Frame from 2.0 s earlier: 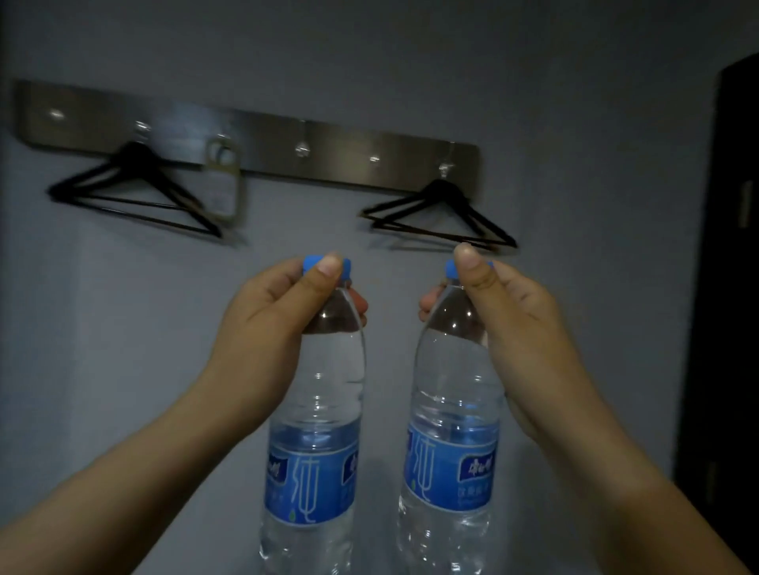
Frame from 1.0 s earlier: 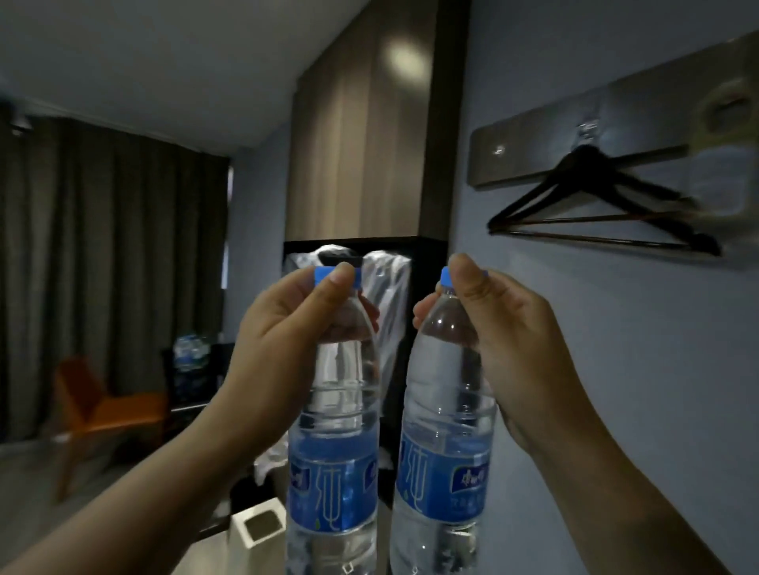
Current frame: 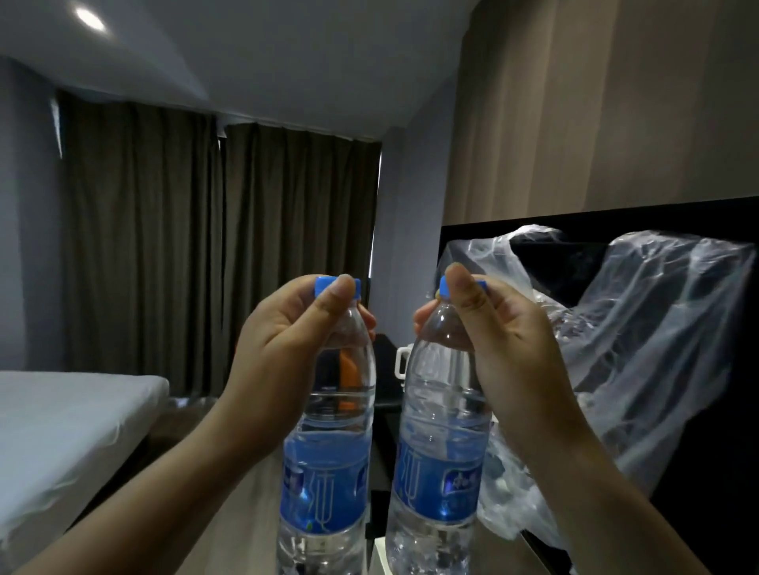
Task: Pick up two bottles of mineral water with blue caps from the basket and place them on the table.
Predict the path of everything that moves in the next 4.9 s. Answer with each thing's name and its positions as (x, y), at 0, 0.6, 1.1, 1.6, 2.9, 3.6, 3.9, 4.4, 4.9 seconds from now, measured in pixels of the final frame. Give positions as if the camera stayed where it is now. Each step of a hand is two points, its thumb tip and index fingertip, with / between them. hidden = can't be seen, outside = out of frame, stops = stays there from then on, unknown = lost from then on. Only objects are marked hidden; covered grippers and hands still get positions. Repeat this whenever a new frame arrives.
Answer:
blue-capped water bottle: (327, 441) (336, 343) (304, 323) (278, 312) (299, 314) (324, 328) (330, 333) stops
blue-capped water bottle: (441, 436) (393, 335) (345, 320) (309, 312) (317, 315) (338, 328) (344, 332) stops
left hand: (345, 292)/(365, 313) (340, 283)/(345, 293) (309, 281)/(313, 290) (284, 282)/(288, 289) (307, 305)/(306, 306) (327, 324)/(327, 323) (333, 331)/(334, 329) stops
right hand: (460, 277)/(432, 302) (394, 277)/(384, 290) (346, 280)/(343, 290) (313, 283)/(311, 290) (320, 302)/(323, 304) (339, 318)/(342, 320) (343, 322)/(348, 325) (344, 328)/(348, 329) (342, 328)/(345, 329)

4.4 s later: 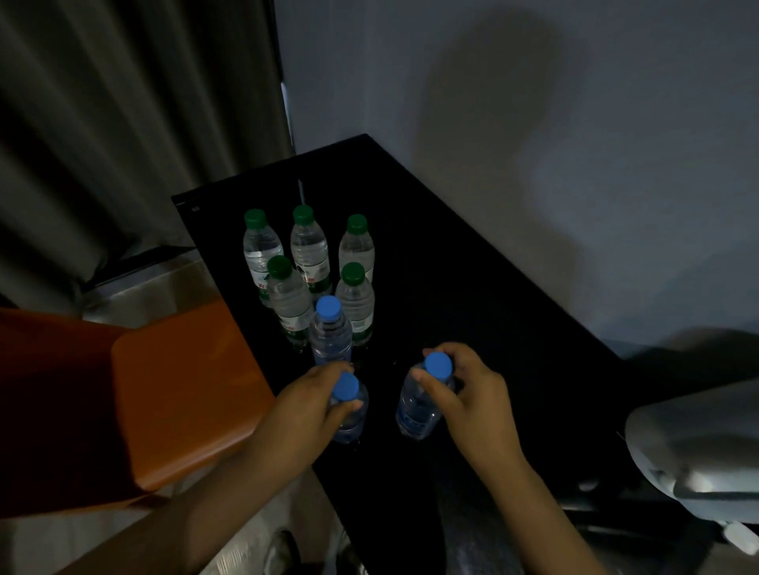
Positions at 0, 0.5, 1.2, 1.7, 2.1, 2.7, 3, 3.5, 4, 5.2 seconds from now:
blue-capped water bottle: (423, 400) (381, 355) (373, 349) (370, 352) (370, 352) hidden hidden hidden hidden hidden
left hand: (357, 397)/(356, 364) (360, 400)/(357, 365) (361, 400)/(358, 370) (367, 398)/(364, 381) (423, 499)/(448, 456) outside unknown
right hand: (414, 372)/(426, 354) (372, 329)/(383, 320) (368, 337)/(382, 300) (451, 434)/(463, 398) outside unknown

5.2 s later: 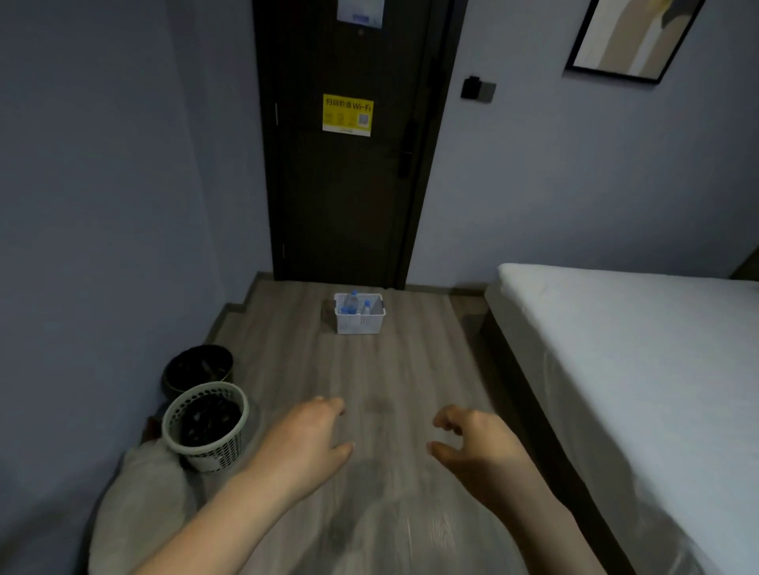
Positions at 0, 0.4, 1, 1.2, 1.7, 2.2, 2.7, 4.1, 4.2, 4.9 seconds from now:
left hand: (361, 433)/(351, 406) (364, 330)/(357, 318) (375, 248)/(369, 242) (371, 232)/(366, 227) (370, 203)/(369, 201) (384, 196)/(381, 193) (370, 210)/(367, 209) (353, 295)/(351, 294) stops
right hand: (424, 441)/(427, 415) (407, 339)/(409, 327) (405, 254)/(407, 250) (398, 238)/(400, 235) (393, 211)/(394, 209) (402, 196)/(401, 195) (393, 212)/(393, 212) (368, 299)/(369, 297) (367, 300)/(369, 298) (364, 305)/(363, 300)

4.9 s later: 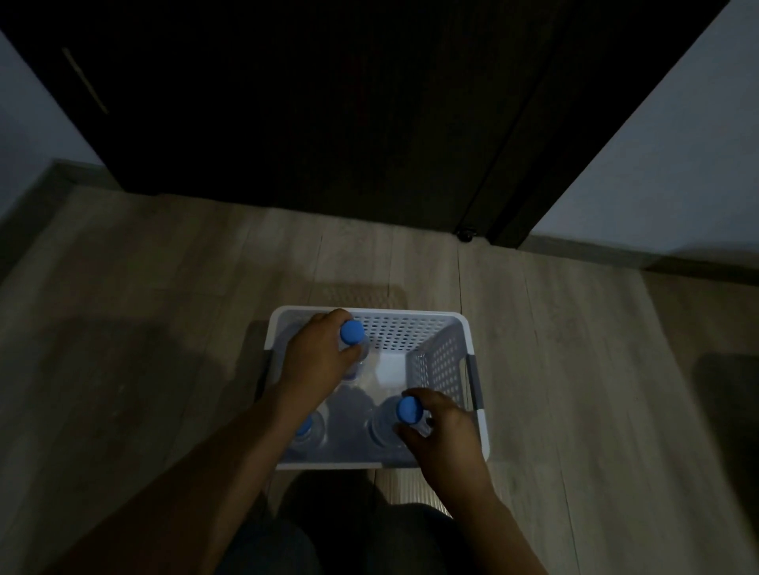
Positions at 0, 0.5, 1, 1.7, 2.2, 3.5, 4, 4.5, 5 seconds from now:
blue-capped water bottle: (351, 351) (344, 347) (360, 127) hidden hidden hidden hidden hidden hidden
blue-capped water bottle: (396, 421) (411, 411) hidden hidden hidden hidden hidden hidden hidden
right hand: (392, 424)/(389, 397) (416, 402)/(420, 376) unknown

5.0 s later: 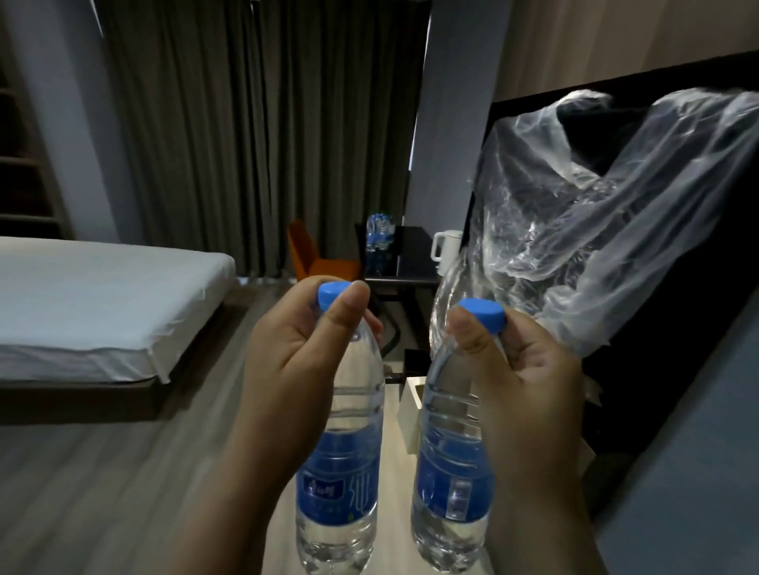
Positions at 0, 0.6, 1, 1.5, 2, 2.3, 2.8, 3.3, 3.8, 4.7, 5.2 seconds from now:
blue-capped water bottle: (339, 436) (302, 254) (328, 226) (330, 212) (311, 192) (312, 192) (330, 184) (334, 182) (346, 190) (384, 208) (392, 217)
blue-capped water bottle: (457, 441) (353, 259) (363, 225) (359, 208) (329, 190) (329, 191) (345, 187) (347, 188) (359, 198) (389, 211) (391, 217)
left hand: (357, 289)/(374, 319) (312, 196)/(322, 215) (336, 185)/(341, 199) (335, 182)/(338, 192) (317, 173)/(320, 180) (318, 175)/(319, 186) (334, 174)/(335, 180) (343, 179)/(344, 182) (356, 190)/(357, 194) (393, 212)/(394, 213) (399, 221)/(401, 222)
right hand: (457, 313)/(455, 308) (361, 208)/(361, 214) (367, 190)/(368, 193) (361, 181)/(361, 184) (333, 175)/(336, 173) (333, 177)/(335, 175) (346, 177)/(348, 175) (351, 181)/(353, 179) (363, 193)/(366, 191) (392, 209)/(394, 209) (393, 218)/(397, 214)

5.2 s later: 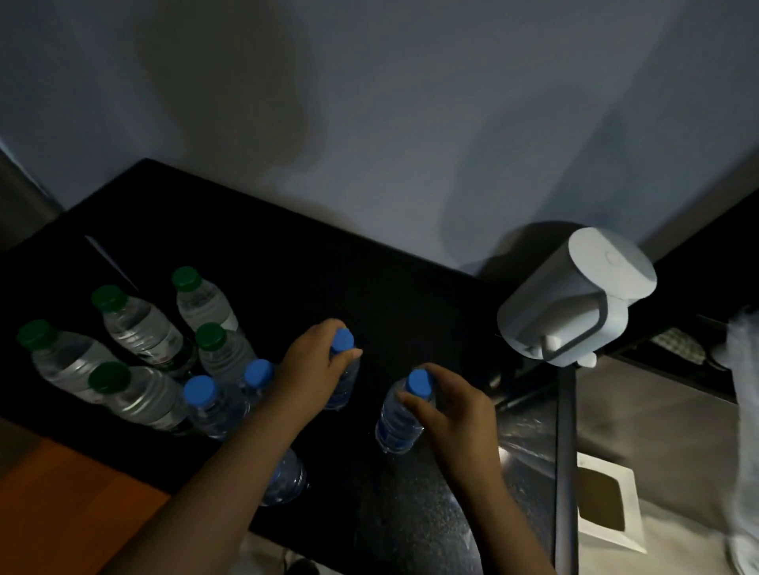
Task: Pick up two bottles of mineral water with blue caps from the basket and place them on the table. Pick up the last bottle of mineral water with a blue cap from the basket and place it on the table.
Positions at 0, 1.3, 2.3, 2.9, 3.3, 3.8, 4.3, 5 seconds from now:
blue-capped water bottle: (403, 414) (373, 427) hidden hidden hidden hidden hidden hidden
left hand: (356, 345)/(348, 329) (347, 341)/(339, 327) (503, 431)/(509, 391) outside outside outside outside unknown
right hand: (399, 395)/(412, 367) (371, 418)/(374, 379) (556, 528)/(580, 492) outside unknown

